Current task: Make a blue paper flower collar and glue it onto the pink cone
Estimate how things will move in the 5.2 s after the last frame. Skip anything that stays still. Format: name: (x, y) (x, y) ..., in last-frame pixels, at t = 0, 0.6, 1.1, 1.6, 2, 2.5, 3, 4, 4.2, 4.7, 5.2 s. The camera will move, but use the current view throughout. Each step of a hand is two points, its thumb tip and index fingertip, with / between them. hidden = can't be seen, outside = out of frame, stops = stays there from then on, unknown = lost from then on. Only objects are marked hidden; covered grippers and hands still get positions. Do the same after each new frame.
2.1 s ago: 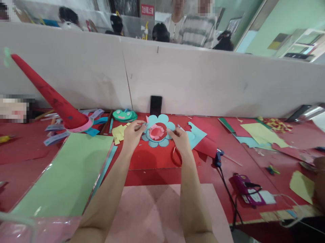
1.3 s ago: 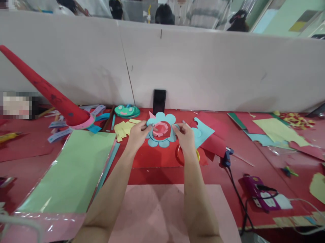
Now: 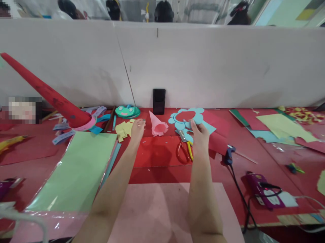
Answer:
blue paper flower collar: (186, 117) (190, 119) (191, 118) (196, 117) (164, 120) (156, 139) (156, 147) (159, 151) (159, 151) (159, 152) (157, 150)
pink paper cone: (157, 125) (158, 125) (154, 127) (157, 140) (157, 142) (156, 135) (158, 138) (161, 140) (161, 140) (161, 141) (159, 141)
left hand: (144, 121)/(144, 120) (161, 118)/(154, 113) (155, 128)/(153, 117) (159, 149)/(154, 134) (161, 149)/(155, 134) (151, 148)/(151, 132) (148, 141)/(149, 138) (160, 155)/(159, 140) (159, 156)/(159, 140) (157, 158)/(158, 139) (142, 137)/(145, 134)
right hand: (191, 120)/(189, 120) (198, 118)/(194, 119) (199, 118)/(195, 119) (204, 116)/(197, 116) (172, 123)/(169, 125) (165, 137)/(165, 140) (165, 147)/(167, 151) (162, 156)/(159, 144) (164, 156)/(160, 144) (166, 156)/(161, 144) (166, 151)/(168, 154)

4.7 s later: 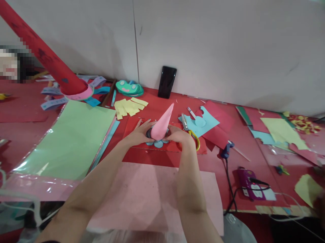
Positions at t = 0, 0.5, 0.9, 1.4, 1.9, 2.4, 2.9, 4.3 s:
blue paper flower collar: (158, 136) (156, 133) (159, 133) (158, 128) stops
pink paper cone: (162, 125) (159, 125) (161, 123) (159, 118) (159, 120) (160, 119) (160, 122) (162, 120)
left hand: (155, 141)/(158, 123) (143, 117)/(147, 114) (159, 136)/(156, 116) (156, 131)/(154, 115) (153, 133)/(155, 117) (147, 127)/(150, 116) (147, 125)/(145, 115) (148, 127)/(151, 122)
right hand: (165, 141)/(160, 129) (166, 135)/(167, 139) (168, 127)/(167, 128) (166, 135)/(167, 138) (170, 124)/(169, 122) (167, 129)/(169, 129) unknown

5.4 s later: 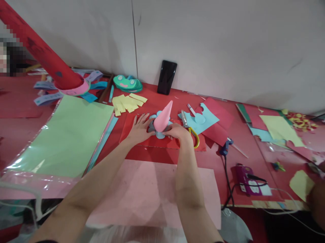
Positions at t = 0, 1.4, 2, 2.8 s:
blue paper flower collar: (159, 126) (167, 128) (161, 128) (158, 128)
pink paper cone: (163, 119) (174, 117) (167, 115) (161, 116)
right hand: (163, 135)/(167, 136) (165, 114)/(168, 106) (155, 121)/(157, 110) (165, 126)/(159, 119)

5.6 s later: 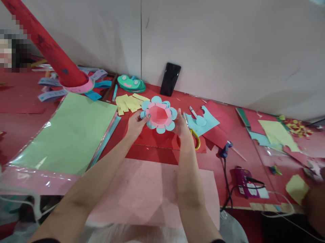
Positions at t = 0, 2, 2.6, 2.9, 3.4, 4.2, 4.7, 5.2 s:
blue paper flower collar: (158, 114) (157, 110) (158, 109) (158, 107) (157, 107) (158, 112) stops
pink paper cone: (159, 114) (158, 110) (159, 108) (158, 107) (158, 107) (159, 111) (159, 115) (159, 114)
right hand: (179, 107)/(166, 116) (160, 118)/(161, 120) (163, 114)/(162, 113) (164, 113)/(163, 111) (160, 116)/(161, 115) (163, 118)/(162, 116) (165, 121)/(164, 120) (166, 120)/(165, 119)

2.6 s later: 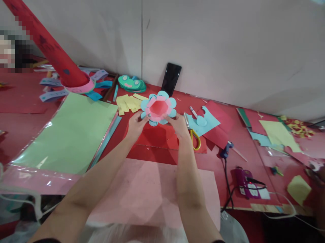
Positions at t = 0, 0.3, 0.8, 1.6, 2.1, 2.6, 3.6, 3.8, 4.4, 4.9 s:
blue paper flower collar: (158, 109) (158, 107) (158, 108) (159, 112) (159, 116) (159, 114) (159, 112) (159, 112) (159, 117) (158, 117)
pink paper cone: (159, 108) (159, 107) (158, 107) (159, 111) (159, 115) (159, 114) (159, 112) (159, 112) (159, 117) (158, 117)
right hand: (163, 114)/(162, 113) (165, 113)/(164, 111) (160, 116)/(161, 115) (164, 118)/(162, 116) (165, 121)/(164, 120) (166, 120)/(165, 119) (166, 118)/(165, 118) (166, 118)/(165, 118) (167, 114)/(169, 112) (167, 114)/(168, 113)

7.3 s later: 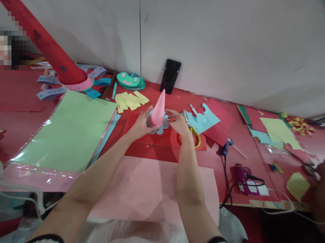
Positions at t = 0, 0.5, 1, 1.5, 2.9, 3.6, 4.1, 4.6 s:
right hand: (168, 121)/(164, 111) (165, 124)/(164, 125) (163, 124)/(163, 114) (163, 131)/(162, 120) (162, 133)/(159, 120) stops

